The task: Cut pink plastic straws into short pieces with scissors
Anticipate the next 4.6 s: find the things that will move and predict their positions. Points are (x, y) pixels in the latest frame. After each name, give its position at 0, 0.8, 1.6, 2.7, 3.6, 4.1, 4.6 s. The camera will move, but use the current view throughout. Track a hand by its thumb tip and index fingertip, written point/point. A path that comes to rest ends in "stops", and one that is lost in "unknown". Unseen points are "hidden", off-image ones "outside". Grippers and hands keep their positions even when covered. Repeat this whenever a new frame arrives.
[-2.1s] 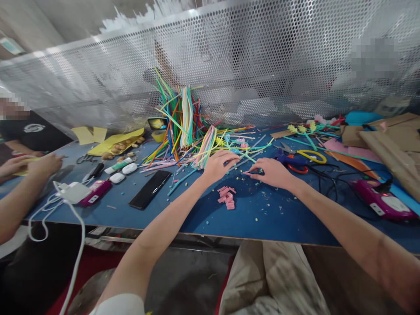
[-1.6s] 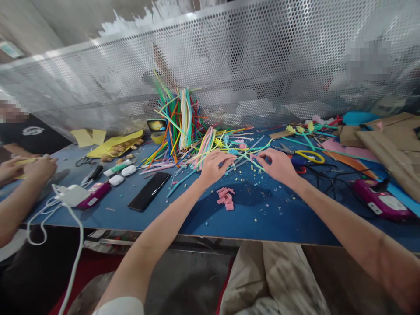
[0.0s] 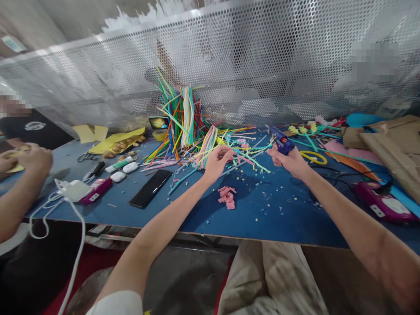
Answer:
blue hot glue gun: (281, 142) (272, 150) (276, 161) (275, 162) (275, 163) (275, 163) (280, 162)
short pink piece: (232, 153) (235, 154) (238, 157) (244, 161) (243, 160) (243, 160) (228, 151)
left hand: (233, 152)/(232, 152) (234, 154)/(235, 154) (234, 153)/(233, 155) (238, 159)/(238, 159) (237, 159)/(238, 159) (237, 158)/(238, 158) (228, 150)/(229, 151)
right hand: (269, 152)/(271, 154) (255, 163)/(261, 163) (264, 167)/(268, 170) (266, 171)/(276, 172) stops

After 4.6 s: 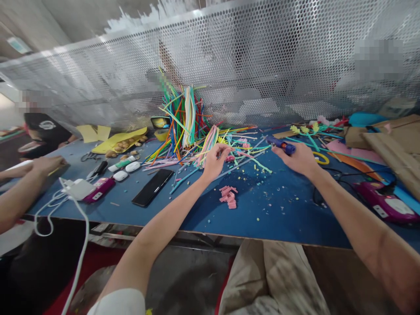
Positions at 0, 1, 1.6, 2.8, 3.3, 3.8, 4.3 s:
blue hot glue gun: (282, 161) (293, 158) stops
short pink piece: (230, 151) (229, 150) (231, 150) (241, 156) (241, 157) (241, 157) (245, 157)
short pink piece: hidden (232, 191) (233, 189) (252, 156) (248, 161) stops
left hand: (230, 149)/(231, 150) (231, 149)/(232, 150) (232, 150)/(233, 151) (241, 159)/(241, 160) (241, 159)/(241, 159) (240, 158)/(240, 158) (244, 161)/(244, 157)

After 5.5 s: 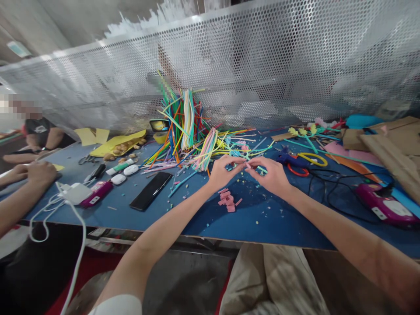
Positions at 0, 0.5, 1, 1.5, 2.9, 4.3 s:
short pink piece: (248, 164) (249, 164) (250, 164) (250, 164) (256, 155) (249, 163)
right hand: (249, 170)/(249, 165) (251, 169)/(250, 166) (253, 168)/(250, 168) (252, 167)/(250, 167) (263, 159)/(258, 157) (251, 162)/(248, 164)

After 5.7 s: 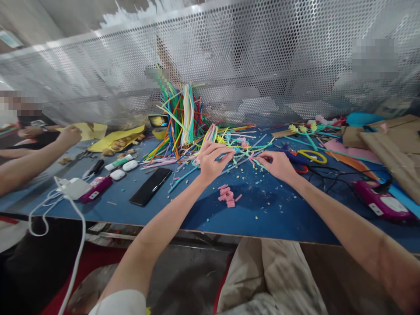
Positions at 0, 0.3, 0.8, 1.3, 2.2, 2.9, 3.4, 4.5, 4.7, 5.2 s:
short pink piece: (252, 160) (251, 162) (251, 165) (250, 168) stops
left hand: (234, 153)/(232, 153) (233, 154)/(233, 153) (236, 156)/(235, 156) (241, 160)/(236, 159) (246, 168)/(242, 157) (244, 169)/(247, 162) stops
right hand: (259, 159)/(256, 161) (258, 161)/(255, 164) (255, 165)/(255, 166) (259, 157)/(256, 158) (253, 161)/(253, 165) (251, 169)/(251, 170) stops

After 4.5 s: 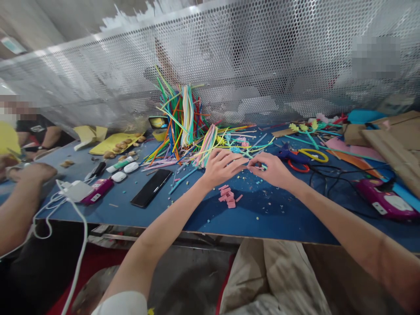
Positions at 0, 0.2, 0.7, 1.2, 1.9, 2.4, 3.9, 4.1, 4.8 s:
left hand: (243, 169)/(246, 161) (244, 169)/(245, 161) (244, 169)/(246, 161) (245, 170)/(245, 160) (246, 175)/(243, 160) (246, 179)/(243, 159) (247, 184)/(250, 155) (248, 184)/(251, 156) (242, 173)/(246, 153)

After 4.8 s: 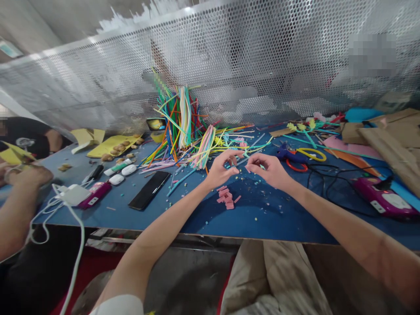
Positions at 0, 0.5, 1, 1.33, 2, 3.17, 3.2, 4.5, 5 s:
short pink piece: (241, 155) (242, 155) (242, 154) (242, 154) (242, 155) (245, 161) (245, 161) (219, 148) (215, 145)
short pink piece: (248, 169) (248, 169) (248, 169) (248, 169) (248, 169) (248, 169) (248, 169) (248, 169) (251, 161)
left hand: (239, 174)/(243, 154) (241, 175)/(244, 155) (241, 170)/(244, 154) (243, 173)/(244, 154) (244, 179)/(245, 155) (240, 164)/(242, 164) (239, 163)/(241, 163) (221, 148)/(220, 148) (212, 147)/(216, 146)
right hand: (248, 167)/(250, 169) (242, 180)/(244, 173) (247, 170)/(247, 171) (246, 170)/(247, 171) (247, 171)/(248, 175) (252, 161)/(243, 165) (251, 162)/(243, 164) (256, 167)/(255, 167) (256, 160)/(257, 160)

